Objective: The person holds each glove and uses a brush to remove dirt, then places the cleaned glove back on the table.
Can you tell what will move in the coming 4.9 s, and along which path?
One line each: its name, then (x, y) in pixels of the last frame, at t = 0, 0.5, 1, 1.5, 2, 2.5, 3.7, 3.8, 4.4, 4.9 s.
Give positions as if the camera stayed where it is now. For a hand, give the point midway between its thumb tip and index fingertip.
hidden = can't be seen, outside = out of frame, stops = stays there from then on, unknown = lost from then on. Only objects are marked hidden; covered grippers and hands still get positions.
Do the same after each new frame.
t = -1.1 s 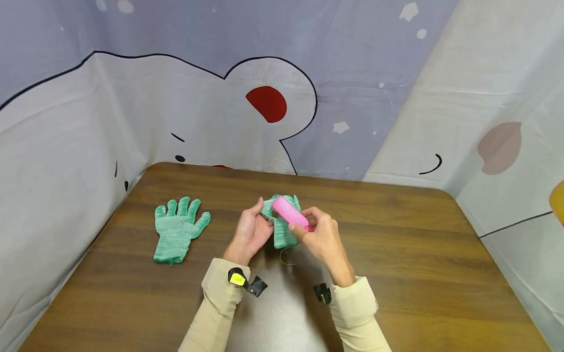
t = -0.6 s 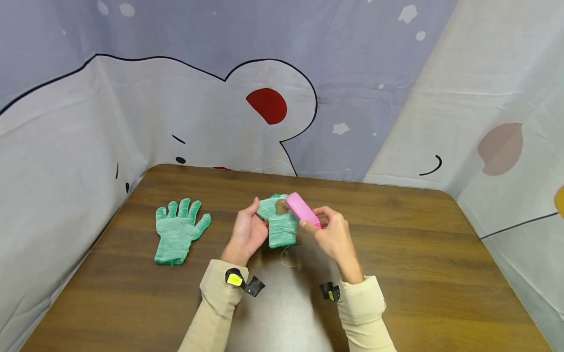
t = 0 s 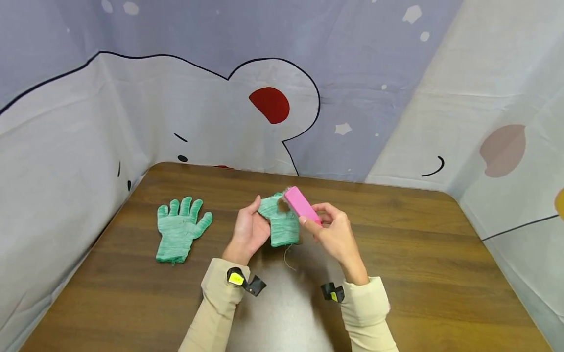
green knit glove: (282, 218) (281, 219) (281, 220) (278, 218) (276, 216) (277, 210) stops
left hand: (268, 196) (269, 197) (269, 197) (265, 196) (263, 196) (263, 192) (257, 190) stops

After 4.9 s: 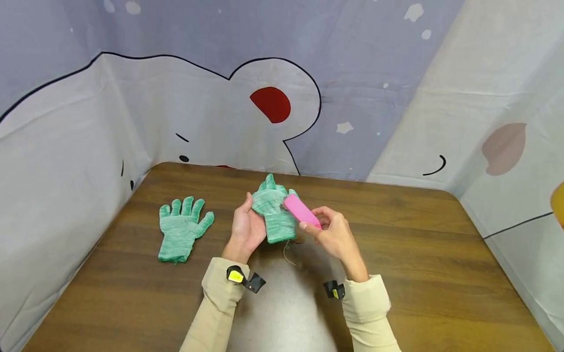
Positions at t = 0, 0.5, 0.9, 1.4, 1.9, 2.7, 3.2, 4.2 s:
green knit glove: (276, 208) (274, 208) (275, 209) (273, 208) (270, 207) (270, 210) (270, 211) (262, 213)
pink brush: (304, 214) (306, 214) (306, 210) (303, 214) (304, 214) (307, 215) (310, 216) (338, 216)
left hand: (260, 188) (258, 189) (259, 189) (257, 189) (253, 189) (252, 190) (253, 189) (248, 190)
right hand: (305, 220) (307, 220) (305, 215) (303, 219) (305, 221) (306, 223) (309, 223) (338, 223)

